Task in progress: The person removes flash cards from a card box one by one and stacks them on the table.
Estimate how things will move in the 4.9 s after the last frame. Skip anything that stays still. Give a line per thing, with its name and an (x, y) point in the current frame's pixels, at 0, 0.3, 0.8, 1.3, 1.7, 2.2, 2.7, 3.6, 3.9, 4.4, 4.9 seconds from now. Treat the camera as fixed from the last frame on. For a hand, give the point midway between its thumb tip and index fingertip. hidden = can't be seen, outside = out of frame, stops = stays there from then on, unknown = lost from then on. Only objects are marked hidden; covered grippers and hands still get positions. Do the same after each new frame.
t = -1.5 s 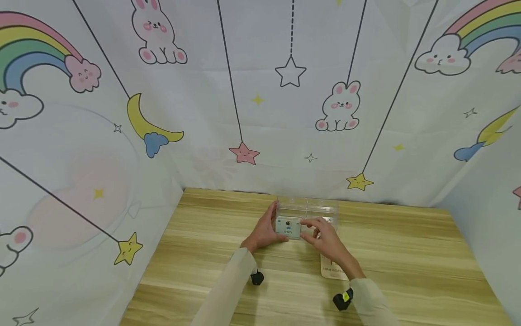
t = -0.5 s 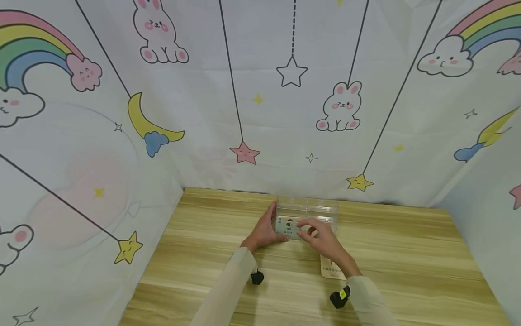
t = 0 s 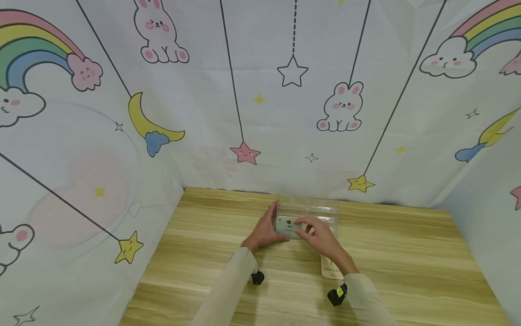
light blue 'son' flash card: (288, 228) (292, 227) (310, 235) (327, 249) (334, 257) (336, 262) stops
right hand: (289, 226) (293, 224) (308, 229) (325, 241) (332, 247) (334, 251) (334, 253) (332, 254) (332, 254) (332, 255) (333, 251)

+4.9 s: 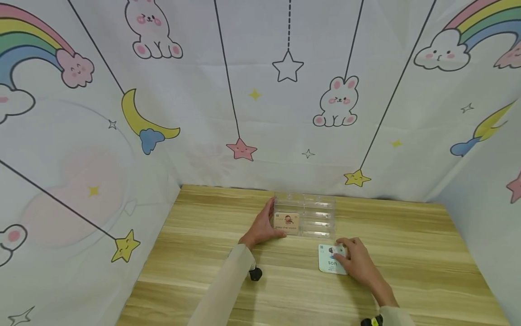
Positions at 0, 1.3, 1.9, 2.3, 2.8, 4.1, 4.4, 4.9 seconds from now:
peach 'play the fool' flash card: (287, 224) (287, 224) (286, 223) (286, 223) (286, 224) (299, 224) (311, 229) (328, 243)
right hand: (330, 246) (294, 222) (293, 221) (292, 221) (291, 221) (296, 219) (307, 223) (324, 234)

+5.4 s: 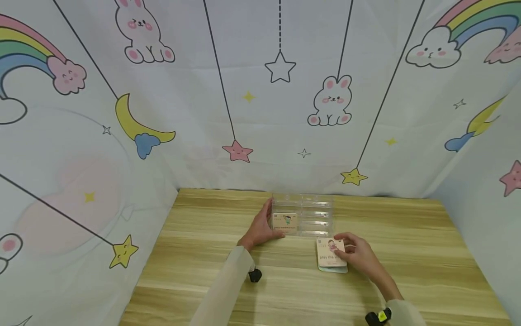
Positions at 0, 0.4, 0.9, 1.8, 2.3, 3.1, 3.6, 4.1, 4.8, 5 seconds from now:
right hand: (328, 243) (328, 247) (328, 248) (327, 249) (321, 233) (290, 221) stops

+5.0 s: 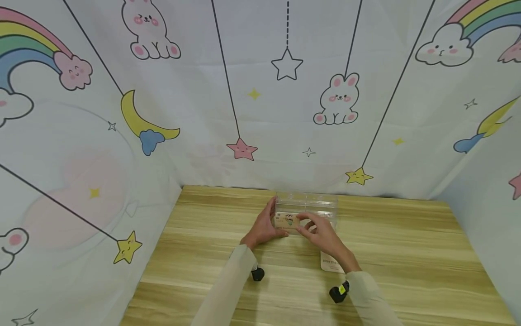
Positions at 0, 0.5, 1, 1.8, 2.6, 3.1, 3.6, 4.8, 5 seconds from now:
peach 'play basketball' flash card: (287, 224) (287, 224) (293, 220) (323, 235) (337, 253) (336, 257) stops
right hand: (291, 222) (287, 224) (290, 218) (316, 229) (332, 245) (330, 249) stops

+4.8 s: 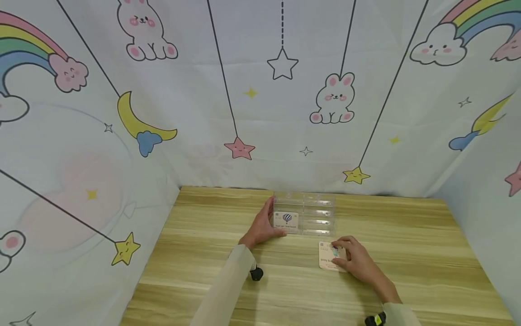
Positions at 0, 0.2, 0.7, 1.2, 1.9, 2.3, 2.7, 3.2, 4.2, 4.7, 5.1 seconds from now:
right hand: (326, 250) (326, 249) (327, 241) (312, 228) (292, 220) (292, 221) (291, 220) (291, 222) (289, 222) (285, 224) (287, 219)

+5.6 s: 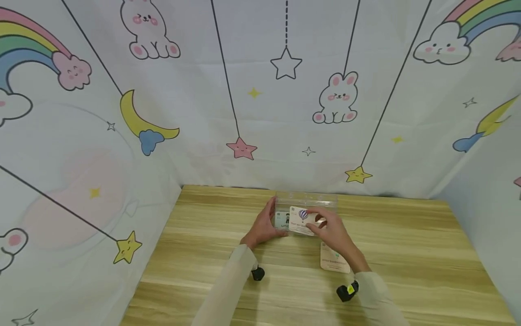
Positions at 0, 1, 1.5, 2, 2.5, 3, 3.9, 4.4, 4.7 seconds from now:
white hot air balloon flash card: (303, 221) (329, 235) (336, 244) (334, 250) (335, 254) stops
right hand: (300, 217) (324, 230) (331, 237) (330, 244) (330, 248) stops

